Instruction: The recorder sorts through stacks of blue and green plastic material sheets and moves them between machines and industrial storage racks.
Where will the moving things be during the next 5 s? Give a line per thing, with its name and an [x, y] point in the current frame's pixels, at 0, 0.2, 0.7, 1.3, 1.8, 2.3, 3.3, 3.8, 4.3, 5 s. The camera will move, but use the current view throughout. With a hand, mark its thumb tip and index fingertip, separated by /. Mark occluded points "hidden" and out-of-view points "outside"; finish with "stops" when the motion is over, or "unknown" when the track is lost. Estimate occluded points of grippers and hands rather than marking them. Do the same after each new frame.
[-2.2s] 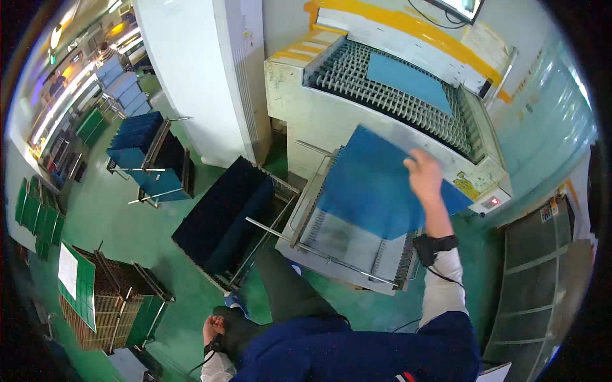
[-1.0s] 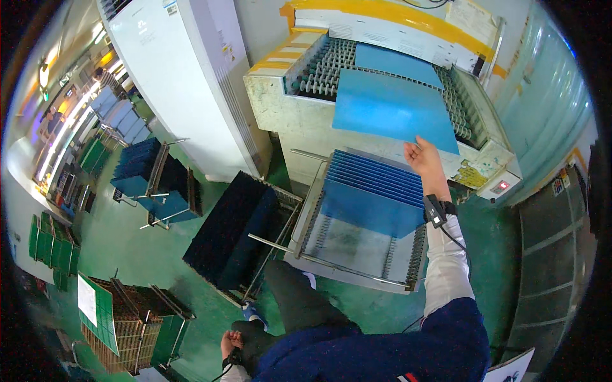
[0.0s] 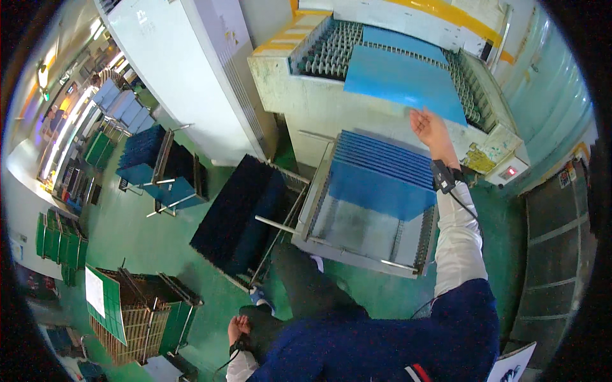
blue plastic sheet: [402, 82] [400, 43] stops
blue plastic sheet: hidden hidden hidden [369, 188] [379, 190] [382, 173] [422, 77] [410, 97] [407, 88] [406, 83]
right hand: [424, 108]/[419, 110] [404, 126]/[398, 129] [384, 159]/[388, 152] [380, 144]/[389, 149] [386, 138]/[399, 141] [400, 136]/[402, 126] [464, 115]/[463, 110] [434, 128]/[432, 130] [427, 118]/[425, 121] [424, 109]/[423, 111]

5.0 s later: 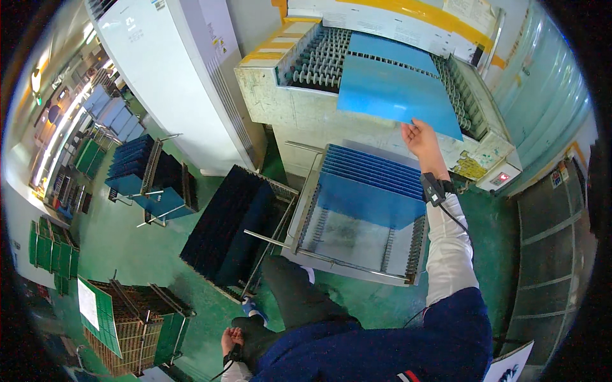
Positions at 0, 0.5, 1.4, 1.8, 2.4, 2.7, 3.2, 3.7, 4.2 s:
blue plastic sheet: [396, 94] [393, 55] stops
blue plastic sheet: hidden [363, 201] [361, 201] [355, 201] [363, 193] [395, 151] [400, 133] [381, 128] [394, 108]
right hand: [414, 119]/[413, 120] [382, 154]/[380, 157] [366, 195]/[367, 183] [368, 191]/[371, 187] [390, 151]/[394, 141] [445, 140]/[446, 123] [447, 163]/[446, 162] [419, 163]/[418, 161] [424, 138]/[422, 138]

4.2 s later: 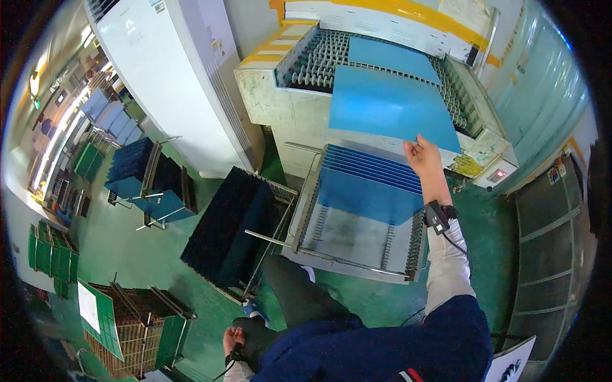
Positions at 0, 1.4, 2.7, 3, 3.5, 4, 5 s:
blue plastic sheet: [390, 107] [401, 85] stops
blue plastic sheet: hidden [366, 197] [369, 200] [370, 200] [371, 212] stops
right hand: [420, 136]/[418, 136] [391, 143]/[384, 147] [362, 187]/[362, 183] [363, 186]/[362, 184] [363, 196]/[365, 196] [358, 196]/[361, 192] [358, 199]/[362, 195]

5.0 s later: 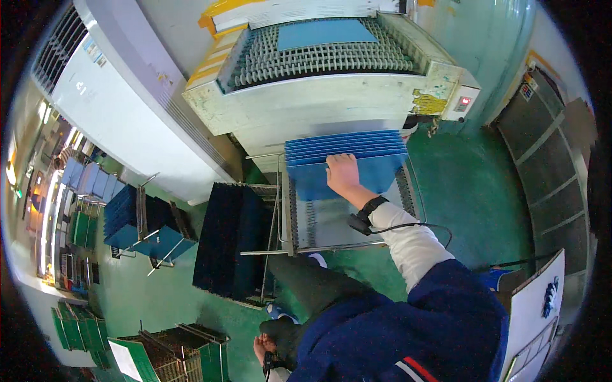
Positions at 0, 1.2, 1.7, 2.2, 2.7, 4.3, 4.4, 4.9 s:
blue plastic sheet: [344, 178] [346, 176] [353, 173] [348, 157] [322, 78] [296, 44] stops
right hand: [330, 169]/[332, 164] [329, 170]/[330, 164] [331, 168]/[331, 166] [325, 143]/[328, 141] [379, 74]/[376, 75] [320, 74]/[323, 58] [321, 77]/[322, 61] [333, 166]/[325, 145]

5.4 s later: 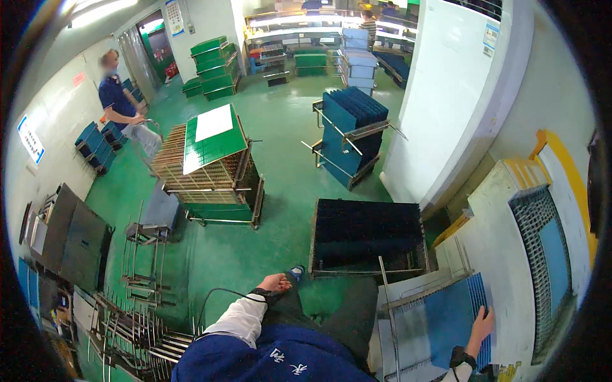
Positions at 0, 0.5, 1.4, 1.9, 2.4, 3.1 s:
blue plastic sheet: [449, 323] [451, 324] [452, 325] [509, 308] [557, 271] [536, 290]
right hand: [486, 308]/[493, 307] [486, 301]/[483, 313] [493, 302]/[492, 312] [537, 299]/[543, 295] unknown

